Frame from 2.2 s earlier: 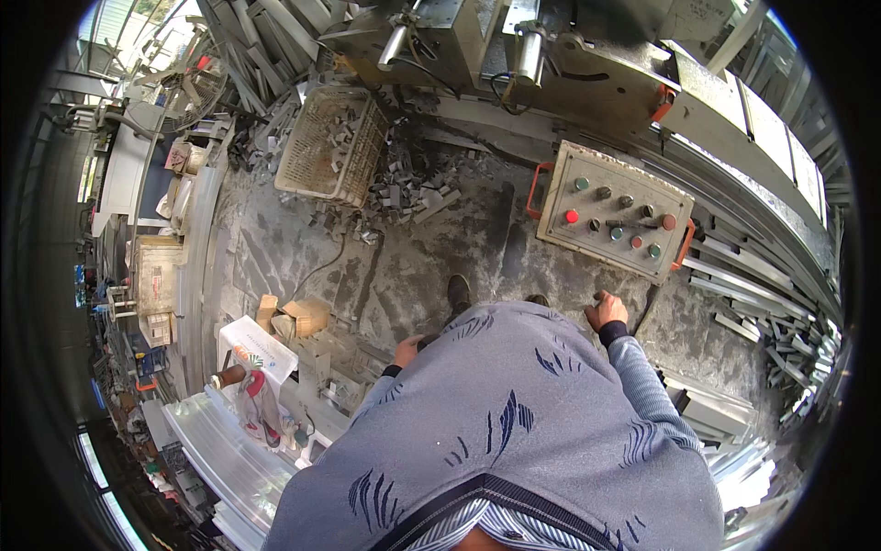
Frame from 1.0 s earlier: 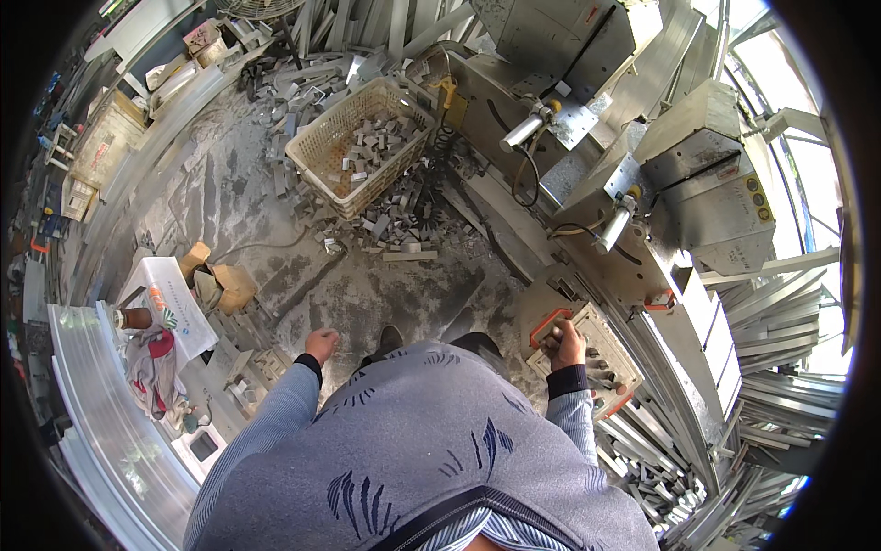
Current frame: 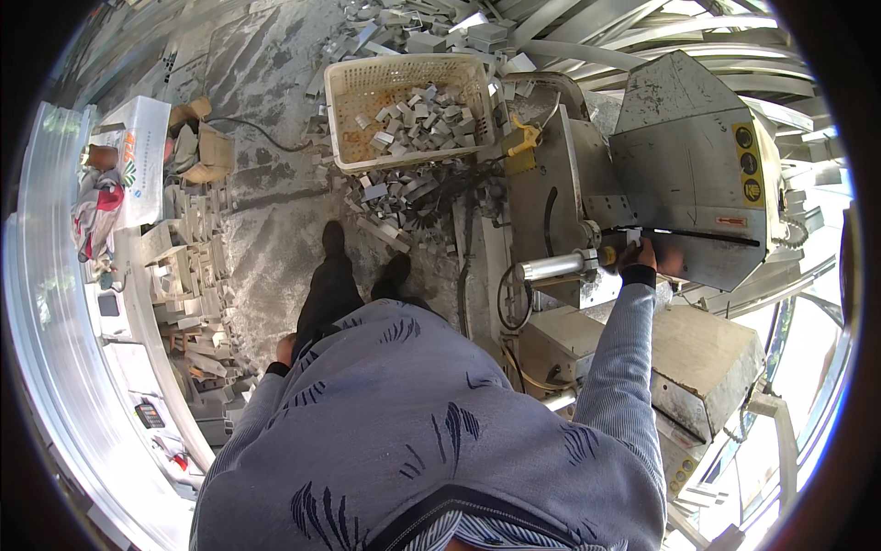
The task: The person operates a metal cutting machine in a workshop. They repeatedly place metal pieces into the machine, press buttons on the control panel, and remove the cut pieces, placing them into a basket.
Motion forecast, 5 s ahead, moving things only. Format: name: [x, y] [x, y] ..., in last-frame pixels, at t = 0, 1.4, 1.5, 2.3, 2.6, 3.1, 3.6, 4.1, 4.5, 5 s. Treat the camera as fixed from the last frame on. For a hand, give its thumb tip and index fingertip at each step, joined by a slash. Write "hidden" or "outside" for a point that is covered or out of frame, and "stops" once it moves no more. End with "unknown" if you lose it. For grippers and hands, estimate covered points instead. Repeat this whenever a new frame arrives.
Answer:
small cut aluminium pieces: hidden [521, 93] [521, 93] [526, 97] [476, 106] hidden hidden hidden hidden hidden
left hand: [300, 338]/[298, 338] [379, 140]/[375, 137] [386, 146]/[382, 143] [531, 107]/[543, 94] [481, 116]/[488, 100] [353, 150]/[355, 143] [363, 189]/[363, 176] [290, 238]/[284, 237] [253, 300]/[254, 299] [243, 321]/[245, 319]
right hand: [642, 236]/[640, 243] [569, 186]/[596, 169] [570, 187]/[597, 174] [562, 188]/[580, 178] [564, 186]/[583, 173] [567, 187]/[589, 179] [569, 188]/[591, 179] [567, 178]/[590, 169] [568, 169]/[590, 163] [463, 213]/[480, 198]

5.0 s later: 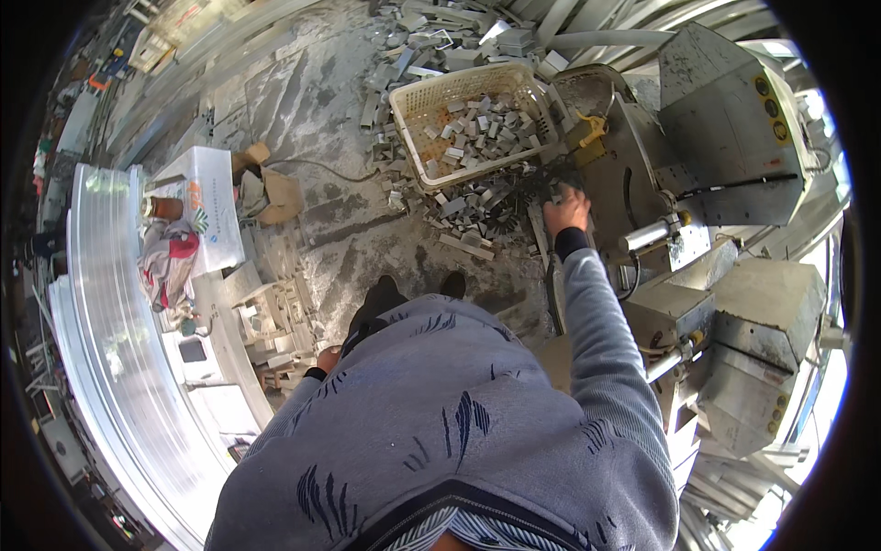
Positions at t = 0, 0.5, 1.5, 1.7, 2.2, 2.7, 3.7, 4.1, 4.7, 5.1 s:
left hand: [346, 348]/[346, 346] [304, 273]/[306, 270] [323, 240]/[322, 236] [326, 246]/[324, 242] [342, 270]/[340, 265] [347, 314]/[343, 307] [348, 364]/[352, 364] [356, 374]/[355, 368] [387, 390]/[382, 384] [374, 401]/[371, 397]
right hand: [553, 206]/[564, 190] [480, 389]/[485, 390] [531, 459]/[551, 469] [536, 464]/[553, 469] [557, 459]/[565, 468] [577, 407]/[592, 408] [389, 270]/[395, 254] [377, 254]/[376, 241] [379, 233]/[374, 225] [349, 270]/[344, 261]

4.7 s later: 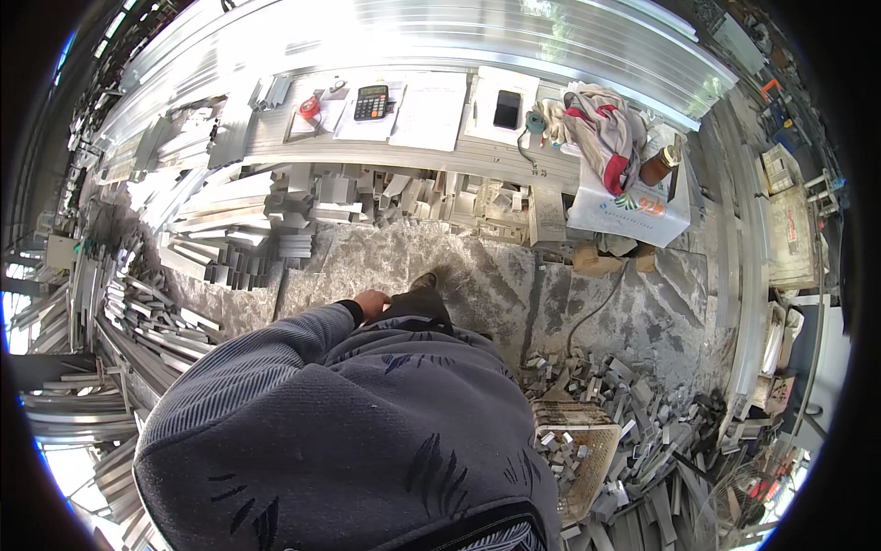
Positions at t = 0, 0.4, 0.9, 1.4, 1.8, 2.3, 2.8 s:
left hand: [383, 312]/[390, 306] [378, 291]/[382, 286] [385, 224]/[399, 221] [400, 201]/[407, 204] [393, 162]/[396, 171] [350, 144]/[356, 153] [307, 148]/[317, 157]
right hand: [529, 408]/[536, 399] [516, 375]/[524, 367] [471, 319]/[481, 311] [451, 246]/[445, 241] [448, 206]/[437, 199] [425, 124]/[426, 113] unknown

